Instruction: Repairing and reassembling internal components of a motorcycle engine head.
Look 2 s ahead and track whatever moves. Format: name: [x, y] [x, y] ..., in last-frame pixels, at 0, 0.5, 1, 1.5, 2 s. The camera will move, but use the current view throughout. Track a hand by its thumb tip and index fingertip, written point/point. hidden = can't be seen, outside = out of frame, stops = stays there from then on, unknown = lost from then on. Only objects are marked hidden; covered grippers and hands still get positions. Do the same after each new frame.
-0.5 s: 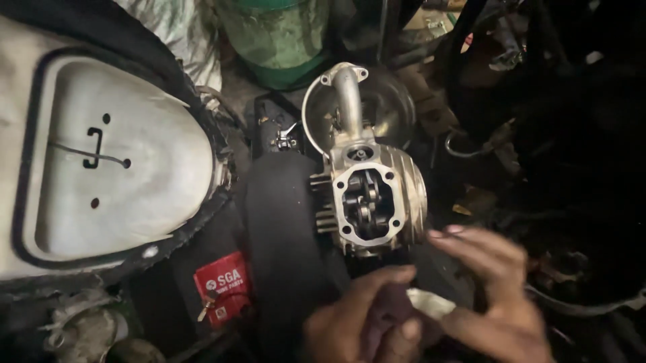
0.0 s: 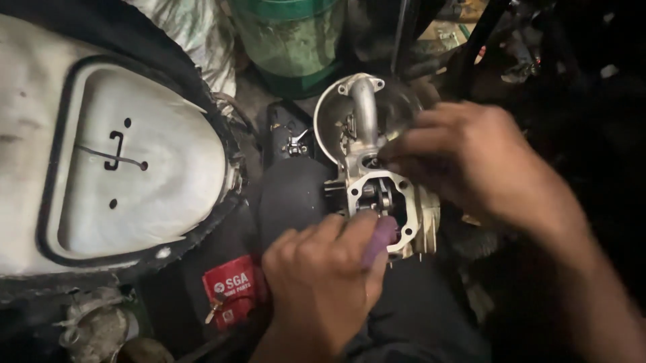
purple rag: [381, 240] [353, 201] [347, 201] [345, 211] [345, 208]
aluminium cylinder head with intake pipe: [385, 200] [383, 187] [382, 186] [385, 187] [387, 188]
left hand: [391, 237]/[373, 223] [398, 247]/[349, 152] [395, 253]/[348, 151] [386, 262]/[343, 148] [385, 265]/[350, 148]
right hand: [405, 170]/[392, 146] [396, 143]/[379, 134] [388, 147]/[377, 132] [403, 147]/[384, 130] [399, 150]/[385, 131]

